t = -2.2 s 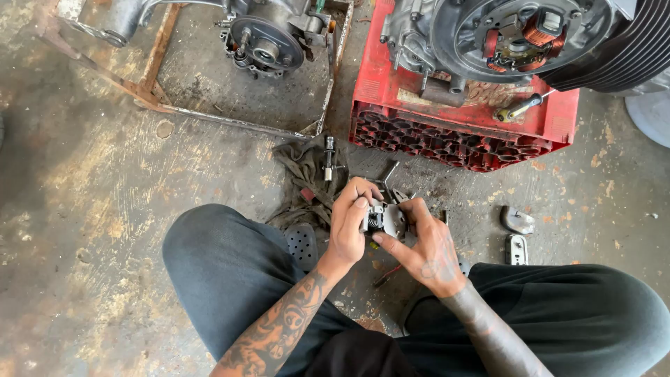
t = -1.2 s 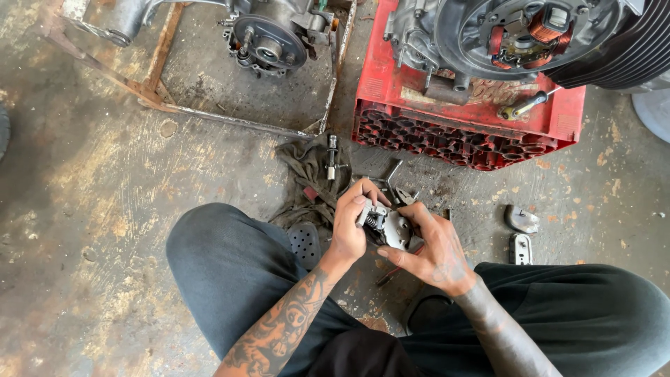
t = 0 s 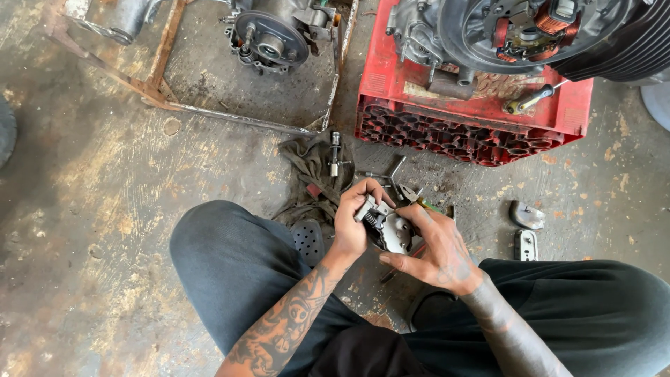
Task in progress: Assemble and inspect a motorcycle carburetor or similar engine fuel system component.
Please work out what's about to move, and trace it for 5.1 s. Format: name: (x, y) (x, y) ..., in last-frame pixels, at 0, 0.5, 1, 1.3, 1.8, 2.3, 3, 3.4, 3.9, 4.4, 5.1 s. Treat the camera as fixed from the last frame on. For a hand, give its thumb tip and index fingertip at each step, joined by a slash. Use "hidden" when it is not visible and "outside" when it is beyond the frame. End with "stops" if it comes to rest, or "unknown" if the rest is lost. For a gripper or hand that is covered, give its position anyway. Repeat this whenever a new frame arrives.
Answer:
silver metal assembly with round plate and spring: (387, 227) (380, 225) (388, 219) (391, 217) (396, 223) (399, 227) (400, 226) (400, 224) (399, 220) (414, 217) (411, 229)
left hand: (367, 201)/(378, 208) (357, 206)/(374, 211) (362, 204)/(375, 208) (378, 193)/(389, 196) (384, 199)/(391, 205) (379, 204)/(391, 210) (376, 214)/(387, 208) (377, 213)/(386, 209) (375, 202)/(385, 196) (400, 222)/(402, 183) (401, 221)/(410, 186)
right hand: (381, 263)/(396, 217) (374, 260)/(395, 219) (381, 236)/(403, 216) (396, 221)/(407, 216) (398, 243)/(411, 219) (396, 260)/(407, 221) (388, 251)/(413, 217) (391, 251)/(415, 217) (388, 248)/(408, 207) (406, 222)/(420, 196) (401, 245)/(409, 210)

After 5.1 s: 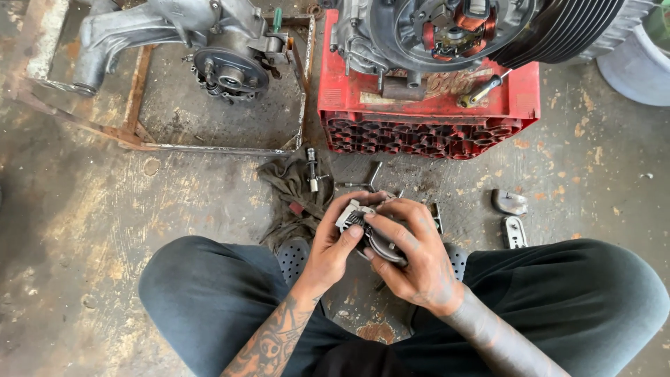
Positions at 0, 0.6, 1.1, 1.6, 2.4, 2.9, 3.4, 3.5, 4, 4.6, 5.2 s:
silver metal assembly with round plate and spring: (372, 231) (375, 263) (377, 268) (374, 268) (378, 270) (377, 271) (375, 262) (372, 257) (386, 206) (359, 207) (307, 184)
left hand: (361, 226)/(368, 190) (361, 239)/(375, 222) (365, 248)/(375, 232) (366, 244)/(373, 232) (368, 241)/(375, 240) (366, 242)/(375, 241) (358, 235)/(365, 219) (356, 231)/(362, 211) (364, 211)/(366, 177) (339, 183)/(349, 181) (280, 165)/(295, 166)
right hand: (364, 248)/(365, 214) (375, 242)/(364, 203) (380, 246)/(365, 210) (377, 245)/(363, 213) (373, 243)/(365, 217) (372, 241)/(364, 217) (386, 226)/(372, 201) (384, 223)/(373, 197) (406, 195)/(383, 201) (368, 228)/(364, 189) (361, 205)/(369, 197)

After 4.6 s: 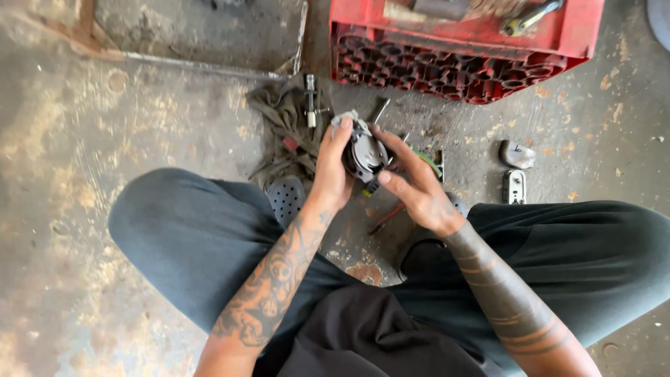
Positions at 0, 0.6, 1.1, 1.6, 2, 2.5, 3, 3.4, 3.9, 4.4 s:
silver metal assembly with round plate and spring: (363, 152) (302, 120) (297, 130) (347, 134) (370, 149) (366, 158) (368, 159) (371, 158) stops
small steel pin: hidden hidden hidden hidden (419, 119) (398, 135) (395, 138) (398, 139) hidden hidden
left hand: (342, 122)/(352, 121) (271, 93)/(287, 96) (276, 94)/(283, 109) (359, 119)/(358, 96) (398, 172)/(385, 126) (390, 166)/(375, 133) (390, 167)/(378, 135) (390, 171)/(382, 137) stops
right hand: (376, 178)/(373, 132) (356, 150)/(365, 141) (359, 143)/(364, 137) (383, 96)/(389, 77) (418, 130)/(424, 107) (400, 143)/(399, 124) (401, 144)/(398, 129) (410, 143)/(406, 132) (399, 129)/(417, 157) (394, 127)/(415, 154)

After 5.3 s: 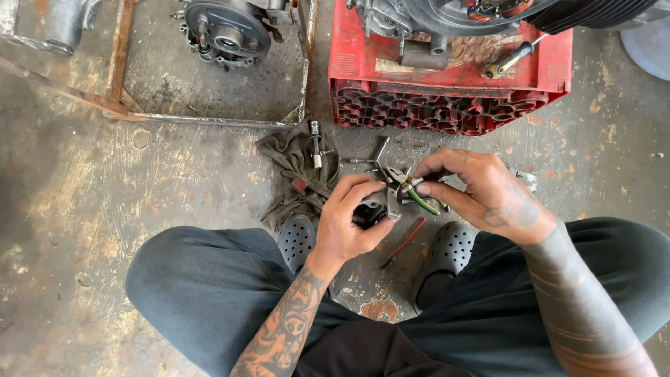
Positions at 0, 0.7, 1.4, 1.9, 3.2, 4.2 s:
silver metal assembly with round plate and spring: (376, 208) (376, 219) (378, 220) (373, 222) (385, 228) (374, 224)
small steel pin: (416, 182) (404, 218) (401, 220) (396, 220) (411, 214) (394, 206)
left hand: (392, 216)/(384, 187) (397, 230)/(384, 199) (396, 231)/(388, 199) (392, 234)/(388, 203) (404, 243)/(389, 200) (392, 231)/(378, 199)
right hand: (425, 192)/(420, 178) (411, 224)/(406, 216) (410, 226)/(407, 221) (402, 225)/(401, 225) (419, 220)/(416, 213) (402, 212)/(406, 207)

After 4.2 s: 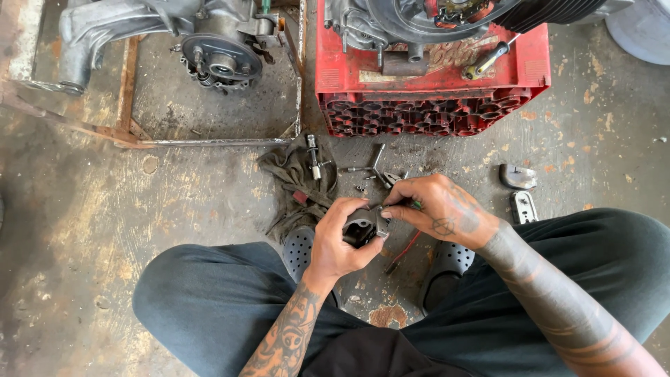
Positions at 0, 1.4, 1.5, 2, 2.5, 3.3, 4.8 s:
silver metal assembly with round plate and spring: (364, 227) (307, 188) (301, 187) (295, 183) (311, 180) (365, 209) (372, 220)
small steel pin: hidden hidden hidden hidden hidden (396, 192) (401, 209)
left hand: (383, 233)/(367, 203) (286, 163)/(287, 168) (278, 166)/(280, 174) (281, 169)/(275, 176) (302, 166)/(295, 164) (393, 234)/(372, 186) (385, 234)/(377, 194)
right hand: (390, 214)/(394, 209) (385, 195)/(383, 191) (380, 195)/(374, 190) (374, 198)/(372, 187) (384, 188)/(387, 181) (412, 196)/(406, 186) (421, 224)/(406, 208)

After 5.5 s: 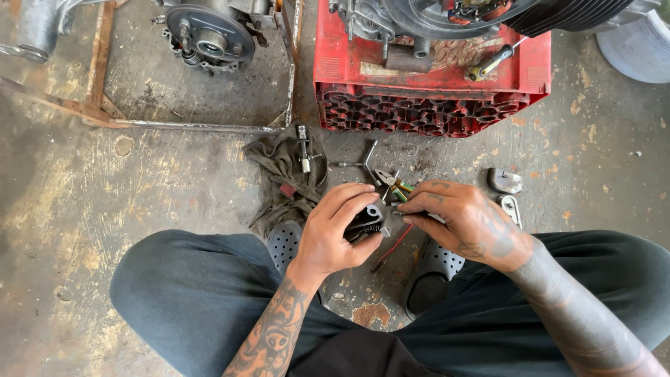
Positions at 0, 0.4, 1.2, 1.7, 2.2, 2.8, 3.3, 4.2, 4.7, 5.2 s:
silver metal assembly with round plate and spring: (366, 221) (365, 220) (365, 208) (363, 214) (363, 223) (362, 222) (360, 224) (367, 228) (381, 246) (374, 225)
small steel pin: (397, 214) (394, 213) (393, 193) (394, 201) (388, 218) (395, 210) (398, 214) (400, 229) (404, 209) hidden
left hand: (389, 227)/(377, 195) (387, 226)/(377, 197) (380, 211)/(371, 183) (378, 218)/(370, 191) (374, 226)/(371, 202) (373, 223)/(370, 201) (378, 226)/(373, 200) (387, 242)/(381, 209) (370, 233)/(399, 208) (373, 238)/(399, 234)
right hand: (409, 217)/(405, 214) (406, 220)/(402, 214) (401, 200)/(390, 186) (406, 203)/(397, 196) (400, 208)/(404, 221) (406, 197)/(424, 220) (408, 216)/(395, 214) (411, 230)/(402, 229) (406, 203)/(404, 193) (417, 180)/(420, 200)

